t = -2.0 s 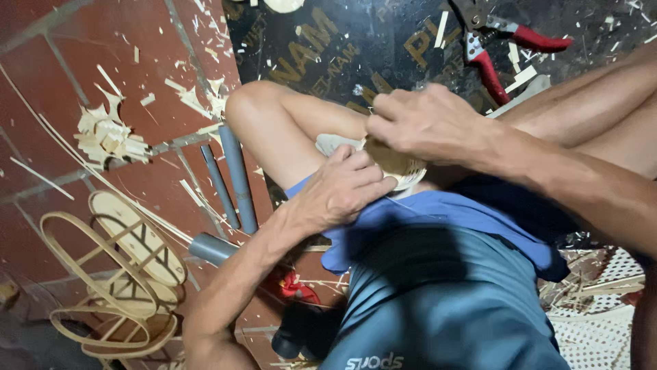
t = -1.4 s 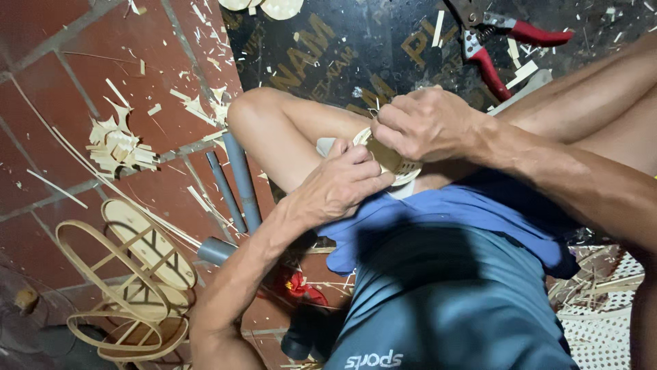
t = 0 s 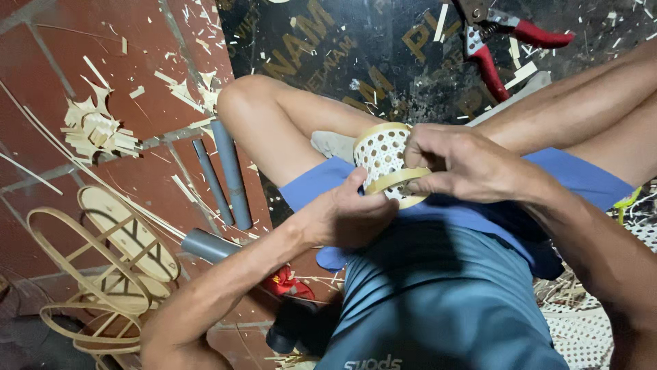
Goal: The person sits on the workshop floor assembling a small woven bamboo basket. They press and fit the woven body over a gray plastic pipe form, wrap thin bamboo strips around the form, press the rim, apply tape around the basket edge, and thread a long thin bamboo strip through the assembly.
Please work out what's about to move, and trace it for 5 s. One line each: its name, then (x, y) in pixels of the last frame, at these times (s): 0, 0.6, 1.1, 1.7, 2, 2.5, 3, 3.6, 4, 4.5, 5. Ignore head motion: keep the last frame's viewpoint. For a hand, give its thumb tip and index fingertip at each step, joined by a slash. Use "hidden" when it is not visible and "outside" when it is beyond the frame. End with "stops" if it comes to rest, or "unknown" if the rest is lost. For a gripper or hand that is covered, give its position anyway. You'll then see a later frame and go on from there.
small woven bamboo basket: (390, 164) (369, 162) (440, 195) (462, 202) (434, 196) (432, 174) (470, 179) (442, 191) (438, 193) stops
left hand: (369, 216)/(381, 209) (370, 190)/(374, 173) (422, 240)/(440, 229) (422, 265)/(445, 246) (423, 237)/(414, 234) (415, 231)/(435, 211) (431, 238)/(431, 242) (419, 247)/(409, 243) (429, 244)/(413, 239) (435, 244)/(416, 239) (426, 239)/(410, 236)
right hand: (411, 191)/(417, 171) (409, 167)/(415, 147) (472, 247)/(464, 210) (487, 253)/(472, 226) (462, 242)/(454, 228) (455, 222)/(447, 200) (511, 234)/(502, 206) (489, 239)/(484, 217) (489, 240)/(513, 228) (496, 247)/(505, 229) (485, 237)/(511, 224)

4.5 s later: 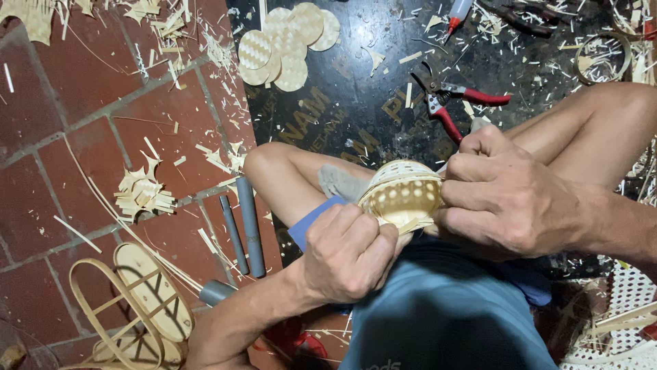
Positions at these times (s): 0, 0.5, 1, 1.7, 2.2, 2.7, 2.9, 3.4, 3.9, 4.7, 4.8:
small woven bamboo basket: (402, 197) (400, 197) (395, 194) (407, 229) (409, 252) (420, 248) (418, 248) (414, 259) (413, 264) (406, 237) (410, 230)
left hand: (405, 236)/(389, 230) (399, 233)/(384, 228) (392, 245)/(390, 228) (395, 251)/(398, 229) (399, 267)/(408, 245) (398, 259)/(402, 247) (405, 257)/(418, 231) (391, 269)/(412, 245) (390, 279)/(406, 263) (396, 275)/(399, 258) (403, 265)/(404, 247)
right hand: (450, 232)/(452, 216) (441, 226)/(456, 213) (434, 233)/(418, 215) (415, 253)/(408, 226) (430, 259)/(411, 242) (450, 269)/(453, 249) (439, 260)/(434, 233) (429, 258)/(427, 246) (426, 268)/(421, 259) (438, 273)/(436, 257) (429, 270)/(438, 252)

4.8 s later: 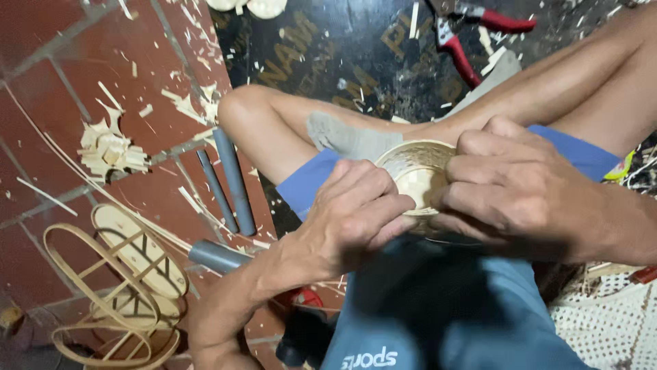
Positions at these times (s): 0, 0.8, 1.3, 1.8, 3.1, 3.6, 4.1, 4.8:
small woven bamboo basket: (417, 183) (407, 147) (406, 139) (423, 162) (369, 117) (370, 139) (366, 154) (366, 164)
left hand: (407, 224)/(410, 203) (407, 191)/(402, 173) (395, 207)/(403, 180) (393, 213)/(406, 195) (422, 164)/(412, 146) (355, 131)/(351, 114) (356, 174)/(352, 156) (383, 195)/(363, 189)
right hand: (436, 228)/(449, 208) (454, 186)/(467, 167) (465, 204)/(434, 173) (486, 228)/(456, 206) (396, 107)/(407, 103) (391, 119)/(390, 110) (392, 159)/(390, 140) (404, 185)/(396, 167)

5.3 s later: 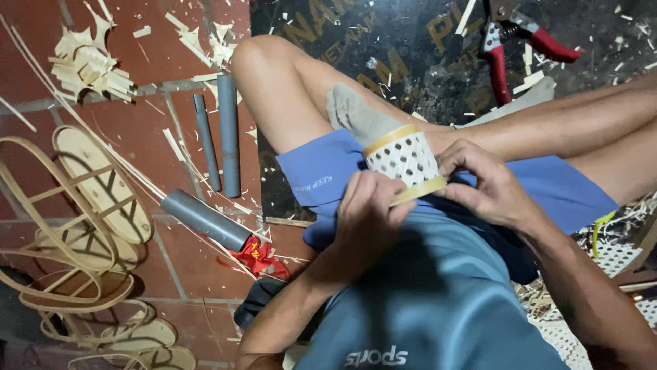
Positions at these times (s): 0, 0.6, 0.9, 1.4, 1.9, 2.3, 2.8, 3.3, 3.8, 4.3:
small woven bamboo basket: (403, 164) (388, 122) (380, 121) (378, 147) (383, 184) (384, 183) (385, 186) (389, 183) (382, 181) (384, 190)
left hand: (412, 200)/(401, 185) (387, 157)/(374, 80) (390, 168)/(372, 72) (389, 190)/(386, 105) (400, 199)/(392, 154) (395, 197)/(390, 156) (400, 214)/(390, 156) (403, 210)/(399, 157) (406, 216)/(397, 152) (403, 208)/(397, 160)
right hand: (437, 193)/(444, 175) (421, 94)/(413, 91) (417, 102)/(410, 100) (389, 160)/(375, 148) (400, 202)/(389, 192) (406, 209)/(394, 193) (408, 207)/(392, 185) (404, 198)/(404, 189) (389, 203)/(385, 185) (383, 213)/(384, 195)

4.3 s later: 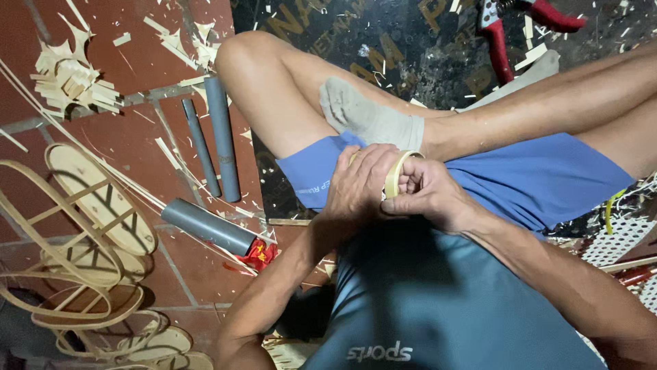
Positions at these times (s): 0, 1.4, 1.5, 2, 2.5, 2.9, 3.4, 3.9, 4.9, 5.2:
small woven bamboo basket: (385, 181) (384, 151) (375, 151) (343, 141) (345, 143) (352, 141) (366, 128) (367, 119) (379, 116) (384, 117)
left hand: (405, 198)/(396, 149) (399, 194)/(393, 127) (395, 196)/(391, 125) (361, 156)/(355, 135) (358, 145)/(357, 132) (359, 148)/(367, 125) (360, 148)/(363, 115) (372, 123)/(377, 100) (376, 137)/(381, 97) (382, 126)/(388, 93)
right hand: (386, 205)/(386, 186) (414, 164)/(409, 163) (408, 166)/(410, 161) (377, 152)/(380, 141) (375, 149)/(385, 146) (376, 157)/(389, 147) (384, 138)/(405, 136) (389, 133)/(404, 122) (394, 121)/(407, 107) (401, 110)/(416, 105)

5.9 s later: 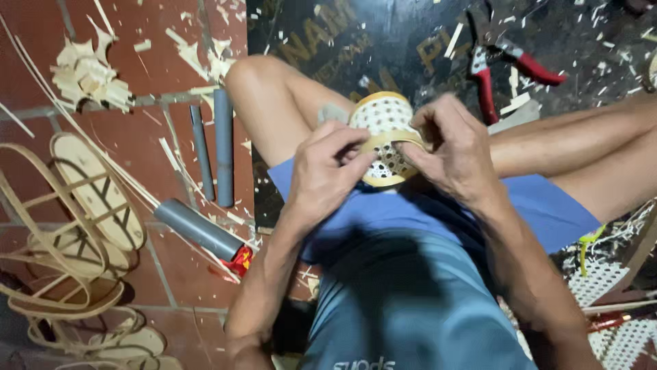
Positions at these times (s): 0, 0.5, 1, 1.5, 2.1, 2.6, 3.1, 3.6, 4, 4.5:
small woven bamboo basket: (385, 139) (415, 117) (407, 101) (409, 105) (416, 101) (417, 81) (419, 74) (418, 46) (418, 46) (409, 88)
left hand: (371, 156)/(367, 137) (383, 99)/(386, 83) (385, 83)/(385, 61) (390, 89)/(394, 75) (384, 97)/(380, 72) (390, 86)/(388, 66) (387, 76)/(391, 63) (233, 156)/(223, 140) (286, 153)/(283, 147) (280, 153)/(278, 149)
right hand: (402, 143)/(417, 128) (433, 94)/(445, 87) (437, 94)/(434, 93) (417, 81)/(432, 84) (444, 100)/(447, 97) (428, 101)/(442, 96) (438, 89)/(445, 87) (501, 38)/(502, 36) (444, 86)/(449, 70) (453, 84)/(451, 75)

